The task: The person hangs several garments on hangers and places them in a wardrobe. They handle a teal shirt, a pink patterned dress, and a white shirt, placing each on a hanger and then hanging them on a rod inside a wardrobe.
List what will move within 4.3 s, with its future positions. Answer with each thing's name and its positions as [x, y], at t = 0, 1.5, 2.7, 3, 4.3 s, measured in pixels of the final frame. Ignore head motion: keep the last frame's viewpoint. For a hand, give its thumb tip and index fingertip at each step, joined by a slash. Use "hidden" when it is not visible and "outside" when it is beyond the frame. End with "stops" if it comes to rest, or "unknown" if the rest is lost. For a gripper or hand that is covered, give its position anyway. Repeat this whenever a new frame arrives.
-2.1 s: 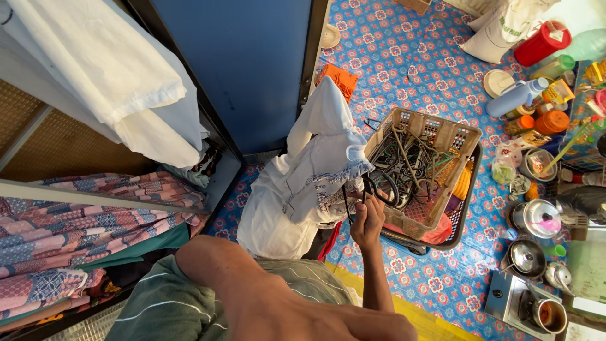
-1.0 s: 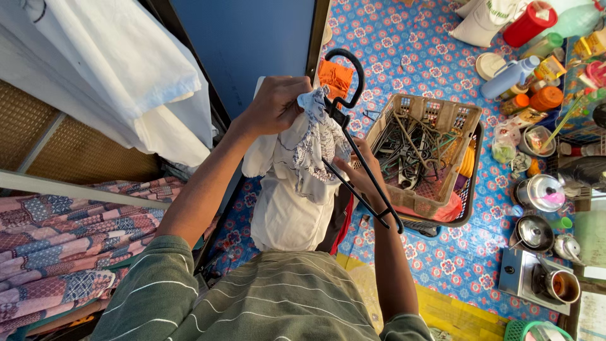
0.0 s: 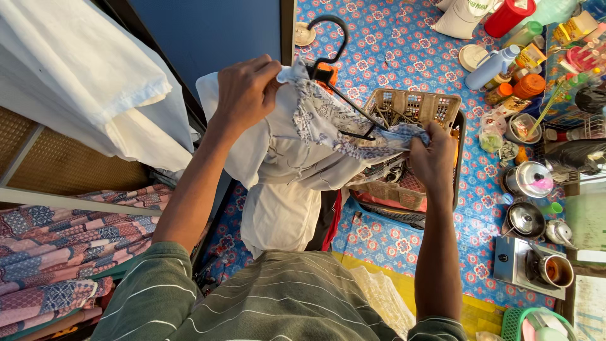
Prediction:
white dress with patterned ruffled collar: [298, 156] [334, 158] [298, 157] [304, 157] [299, 162]
black plastic hanger: [331, 90] [339, 91] [339, 80] [347, 77] [330, 66]
left hand: [276, 79]/[276, 77] [301, 99]/[299, 99] [302, 87]/[300, 76] [299, 89]/[292, 75] [293, 73]/[270, 79]
right hand: [418, 138]/[416, 141] [437, 109]/[429, 107] [351, 95]/[364, 92] [360, 96]/[377, 96] [380, 92]/[382, 91]

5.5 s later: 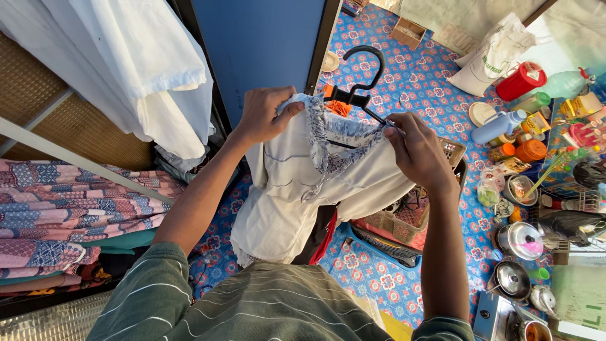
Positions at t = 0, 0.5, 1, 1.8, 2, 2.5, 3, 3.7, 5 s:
white dress with patterned ruffled collar: [308, 175] [307, 177] [309, 178] [304, 173] [305, 173] [313, 166] [347, 133] [326, 174] outside
black plastic hanger: [349, 100] [355, 101] [360, 101] [353, 88] [352, 88] [379, 74] [521, 7] [365, 98] outside
left hand: [306, 106]/[292, 104] [304, 110]/[292, 105] [301, 108]/[294, 100] [291, 86]/[281, 92] [292, 87]/[283, 93] [302, 54]/[296, 41] [334, 167]/[324, 139] [256, 164]/[246, 151] outside
right hand: [388, 129]/[391, 121] [394, 131]/[399, 131] [397, 127]/[404, 131] [421, 121]/[415, 109] [403, 130]/[403, 115] [399, 102]/[401, 104] [515, 41]/[505, 47] [391, 118]/[395, 117] outside

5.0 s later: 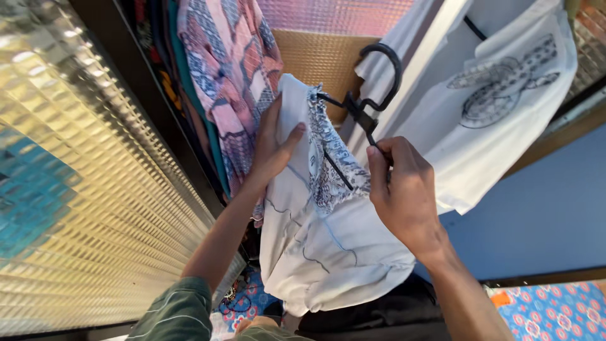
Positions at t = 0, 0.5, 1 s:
white dress with patterned ruffled collar: [322, 218] [291, 132] [261, 84]
black plastic hanger: [359, 116] [342, 36] outside
left hand: [302, 124]/[282, 93] [268, 66]/[257, 38] [201, 29]/outside
right hand: [373, 150]/[379, 156] [349, 75]/[354, 85] outside

